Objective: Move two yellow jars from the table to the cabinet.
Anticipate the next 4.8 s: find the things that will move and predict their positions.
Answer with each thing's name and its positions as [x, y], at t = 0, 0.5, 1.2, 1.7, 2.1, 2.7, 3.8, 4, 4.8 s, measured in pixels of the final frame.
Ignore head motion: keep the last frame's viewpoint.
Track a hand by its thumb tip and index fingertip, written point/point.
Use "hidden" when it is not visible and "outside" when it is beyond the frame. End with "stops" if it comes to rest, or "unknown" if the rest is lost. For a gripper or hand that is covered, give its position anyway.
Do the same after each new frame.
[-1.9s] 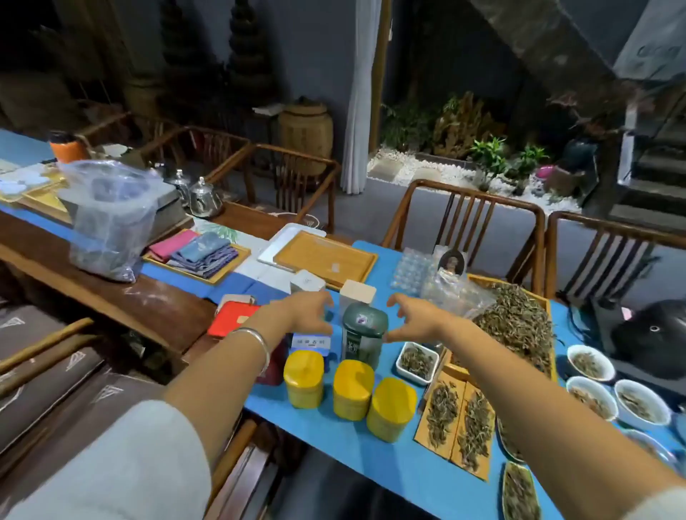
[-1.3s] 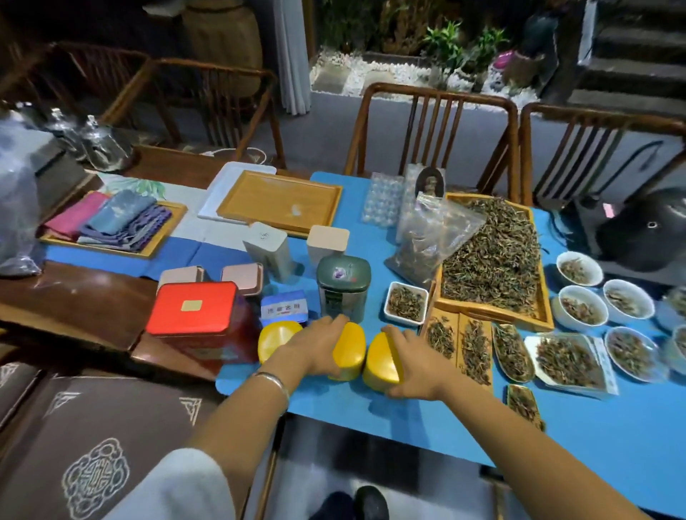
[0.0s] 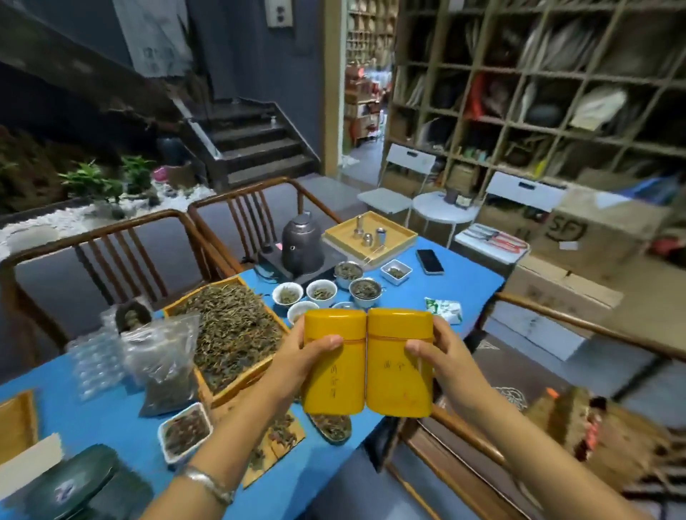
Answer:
yellow tea jar: [334, 361] outside outside outside outside outside outside outside outside
yellow tea jar: [399, 362] outside outside outside outside outside outside outside outside
left hand: [338, 340]/[334, 315] outside outside outside outside outside outside outside outside
right hand: [406, 345]/[403, 318] outside unknown

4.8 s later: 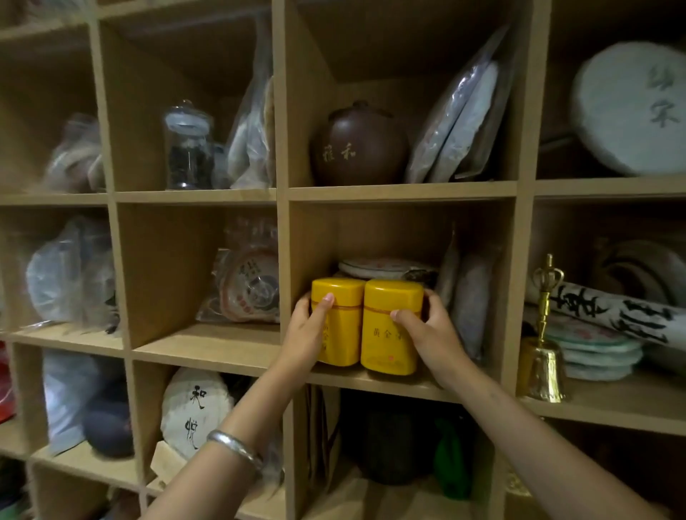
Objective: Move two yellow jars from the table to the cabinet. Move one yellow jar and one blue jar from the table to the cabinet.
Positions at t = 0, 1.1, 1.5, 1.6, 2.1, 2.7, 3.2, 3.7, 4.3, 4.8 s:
yellow tea jar: [338, 322] [324, 327] [324, 327] [324, 327] [324, 327] [324, 327] [324, 327] [324, 327] hidden hidden
yellow tea jar: [390, 327] [377, 334] [378, 333] [378, 333] [378, 333] [377, 334] [378, 331] [378, 331] hidden hidden
left hand: [327, 291]/[319, 286] [314, 372]/[302, 351] [320, 371]/[305, 354] [323, 369]/[306, 354] [360, 383]/[354, 383] [364, 383]/[353, 381] [283, 406]/[276, 395] outside unknown
right hand: [389, 307]/[409, 285] [369, 356]/[398, 322] [367, 376]/[394, 320] [367, 377]/[395, 319] [366, 383]/[395, 323] [365, 384]/[397, 325] [362, 380]/[361, 383] outside unknown

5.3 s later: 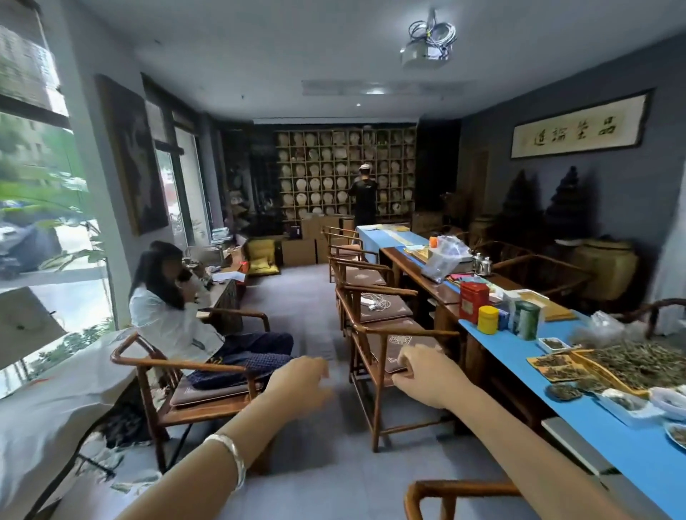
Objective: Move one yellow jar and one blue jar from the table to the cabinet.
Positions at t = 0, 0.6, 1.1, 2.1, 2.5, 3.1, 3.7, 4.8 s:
yellow tea jar: [488, 319] [488, 319] [488, 319] [488, 319] [488, 319] [487, 316] [474, 318] [496, 306]
left hand: [332, 382]/[327, 371] [362, 301]/[360, 298] [399, 293]/[401, 290] [469, 307]/[472, 302] [479, 321]/[479, 313] [489, 320]/[485, 307] [479, 316]/[475, 312] [497, 295]/[508, 302]
right hand: [391, 375]/[400, 368] [391, 306]/[397, 301] [430, 290]/[438, 286] [496, 303]/[507, 302] [504, 311]/[508, 305] [496, 315]/[509, 310] [489, 319]/[501, 315] [505, 303]/[525, 311]

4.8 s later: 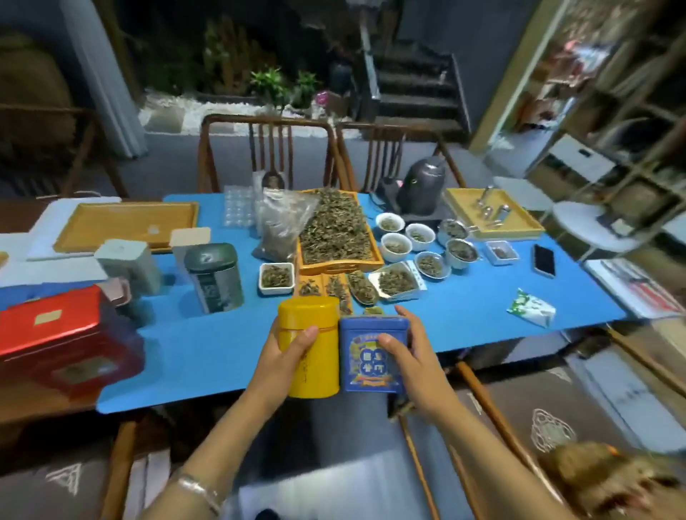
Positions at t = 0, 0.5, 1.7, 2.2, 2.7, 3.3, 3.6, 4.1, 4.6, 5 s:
yellow tea jar: [309, 346] outside hidden outside outside outside outside outside outside outside
blue square tea tin: [373, 354] hidden hidden outside outside outside outside outside outside outside
left hand: [316, 329]/[310, 312] outside unknown

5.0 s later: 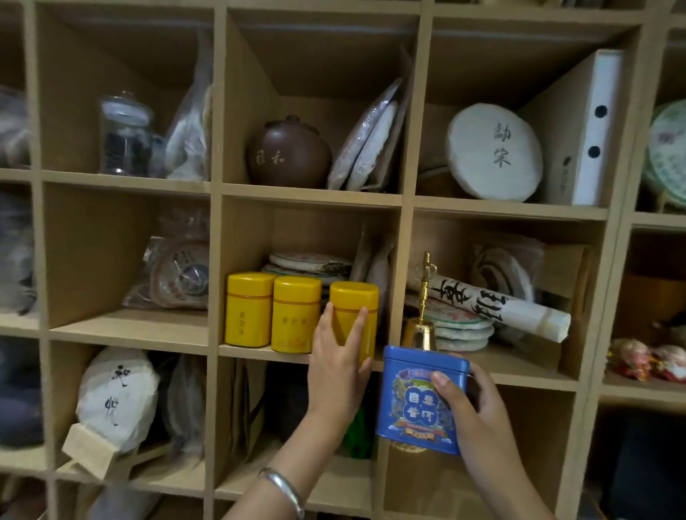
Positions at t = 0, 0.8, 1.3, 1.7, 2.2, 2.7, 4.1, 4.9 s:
blue square tea tin: [422, 400] [422, 407] [423, 414] [424, 419] [422, 422] [421, 427] [307, 240] [300, 253]
left hand: [371, 360]/[362, 305] [357, 356]/[348, 307] [351, 364]/[334, 324] [347, 354]/[327, 326] [343, 348]/[326, 320] [341, 351]/[330, 334] [287, 256]/[281, 234] [286, 264]/[279, 245]
right hand: [434, 383]/[443, 353] [433, 390]/[436, 359] [435, 397]/[437, 361] [436, 403]/[438, 365] [434, 406]/[436, 367] [432, 409]/[433, 371] [314, 219]/[338, 213] [303, 239]/[320, 245]

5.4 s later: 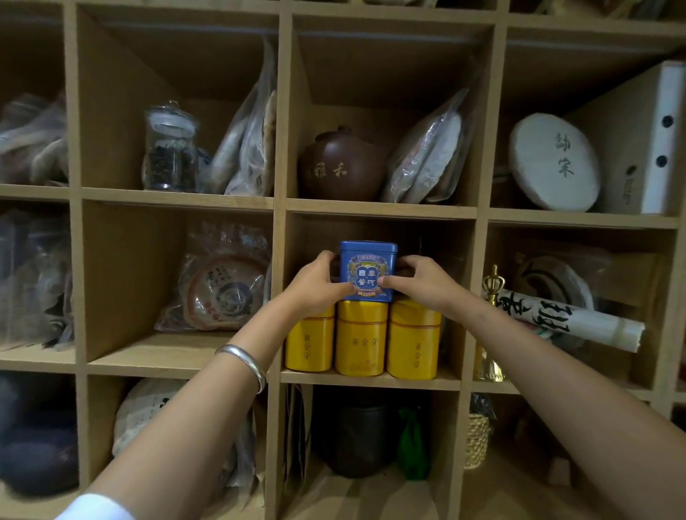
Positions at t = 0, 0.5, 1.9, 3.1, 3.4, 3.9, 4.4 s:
left hand: [354, 287]/[338, 255] [353, 285]/[327, 246] [403, 365]/[399, 376] [399, 365]/[394, 376] [400, 366]/[395, 377] [402, 369]/[391, 371] [407, 374]/[394, 374]
right hand: [376, 279]/[392, 259] [378, 276]/[398, 257] [418, 368]/[434, 339] [416, 373]/[435, 344] [420, 375]/[436, 349] [423, 376]/[440, 349] [428, 379]/[444, 349]

